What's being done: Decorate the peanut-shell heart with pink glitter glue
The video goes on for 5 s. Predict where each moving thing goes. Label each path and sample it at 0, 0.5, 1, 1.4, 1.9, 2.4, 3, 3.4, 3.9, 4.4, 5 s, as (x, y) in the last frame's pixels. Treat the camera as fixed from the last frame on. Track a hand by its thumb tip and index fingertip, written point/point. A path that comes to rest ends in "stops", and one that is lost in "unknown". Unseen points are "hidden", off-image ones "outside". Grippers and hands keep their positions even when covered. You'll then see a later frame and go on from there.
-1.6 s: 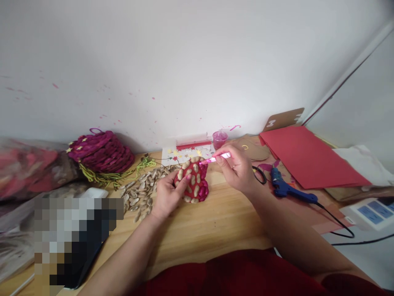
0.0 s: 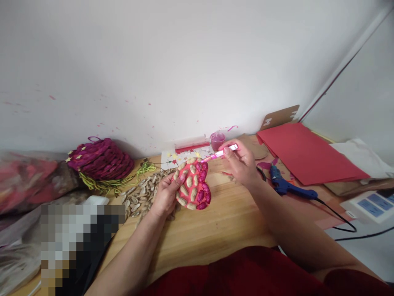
red peanut-shell heart: (193, 185) (193, 188) (193, 188) (193, 192) stops
pink and white glue brush: (220, 153) (219, 158) (219, 157) (219, 160) (217, 163) (218, 161) (219, 160) (218, 163) (219, 159) (218, 161) (217, 164)
left hand: (187, 176)/(186, 178) (190, 178)/(186, 180) (192, 179)/(188, 180) (192, 181)/(188, 182) (191, 182)/(187, 183) (190, 182)/(186, 184) (189, 181)/(186, 183) (190, 181)/(186, 183) (189, 182)/(184, 185) (189, 181)/(186, 183) (190, 182)/(187, 183)
right hand: (224, 148)/(221, 151) (223, 150)/(219, 154) (221, 151)/(220, 155) (219, 154)/(219, 159) (217, 156)/(218, 161) (219, 153)/(218, 158) (220, 152)/(218, 158) (217, 156)/(217, 162) (219, 152)/(219, 158) (219, 153)/(218, 158) (217, 155)/(218, 161)

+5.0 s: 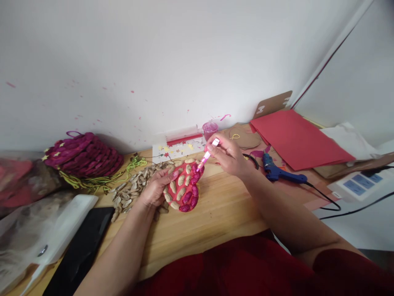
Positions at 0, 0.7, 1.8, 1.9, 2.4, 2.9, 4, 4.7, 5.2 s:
red peanut-shell heart: (183, 186) (186, 188) (186, 174) stops
pink and white glue brush: (208, 154) (210, 150) (222, 123) (219, 118) (212, 125) (213, 125) (204, 145) (202, 150) (201, 149)
right hand: (207, 144)/(209, 151) (209, 143)/(210, 148) (225, 115)/(224, 119) (218, 114)/(218, 118) (209, 124)/(212, 126) (212, 124)/(214, 125) (204, 144)/(202, 145) (203, 147)/(202, 149) (202, 148)/(201, 149)

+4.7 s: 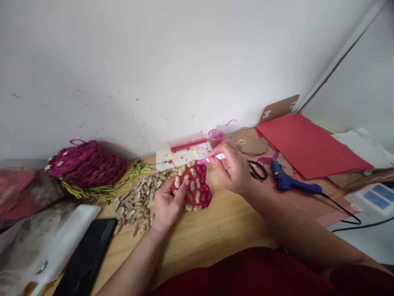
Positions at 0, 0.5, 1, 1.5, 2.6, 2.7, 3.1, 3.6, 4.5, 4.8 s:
pink and white glue brush: (211, 160) (209, 159) (208, 162) (206, 165) (210, 157) (211, 156) (213, 155) (217, 152) (221, 150) (224, 148)
left hand: (191, 182)/(187, 188) (190, 182)/(186, 188) (190, 180)/(186, 187) (189, 180)/(186, 185) (186, 177)/(185, 180) (186, 177)/(184, 179) stops
right hand: (211, 157)/(210, 159) (211, 158)/(209, 159) (207, 162)/(206, 164) (204, 165)/(204, 167) (212, 156)/(210, 158) (213, 154)/(211, 156) (214, 153)/(212, 156) (220, 146)/(219, 150) (225, 141)/(222, 147) (229, 139)/(225, 144)

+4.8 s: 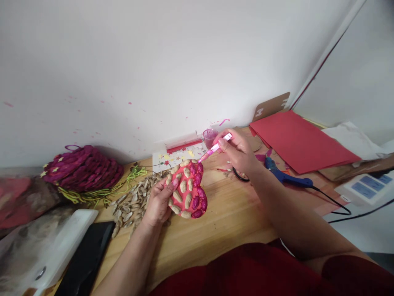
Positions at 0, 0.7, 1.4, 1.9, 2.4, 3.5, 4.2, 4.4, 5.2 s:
pink and white glue brush: (215, 147) (217, 148) (203, 158) (202, 161) (201, 162) (216, 146) (209, 155) (209, 154) (212, 149)
right hand: (218, 138)/(217, 143) (220, 136)/(219, 143) (204, 155)/(203, 158) (201, 160)/(201, 163) (201, 160)/(202, 164) (217, 138)/(216, 144) (209, 150)/(209, 153) (209, 151)/(207, 154) (216, 142)/(214, 147)

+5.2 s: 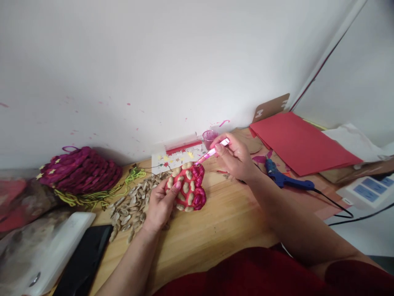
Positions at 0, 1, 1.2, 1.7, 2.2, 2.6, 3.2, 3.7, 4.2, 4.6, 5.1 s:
right hand: (216, 144)/(214, 149) (216, 147)/(213, 151) (214, 149)/(212, 152) (216, 146)/(214, 150) (216, 147)/(214, 151) (220, 142)/(216, 147) (222, 139)/(219, 143) stops

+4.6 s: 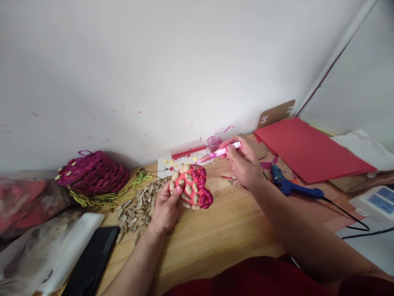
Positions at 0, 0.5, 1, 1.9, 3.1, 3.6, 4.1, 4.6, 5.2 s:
red peanut-shell heart: (191, 187) (190, 187) (189, 189) (190, 190) (187, 188) (187, 189) (184, 192) stops
pink and white glue brush: (220, 151) (221, 152) (219, 153) (219, 154) (213, 138) (213, 137) (216, 142) (210, 161) (208, 163)
left hand: (183, 187)/(181, 186) (181, 185)/(180, 184) (181, 186)/(180, 182) (184, 187)/(182, 181) (182, 182)/(181, 177) (183, 182)/(183, 179) (177, 182)/(176, 179) stops
right hand: (226, 144)/(221, 148) (227, 144)/(221, 148) (225, 145)/(220, 149) (226, 145)/(221, 149) (210, 136)/(213, 138) (211, 137)/(213, 138) (219, 131)/(219, 138) (212, 158)/(209, 160) (210, 160)/(207, 162)

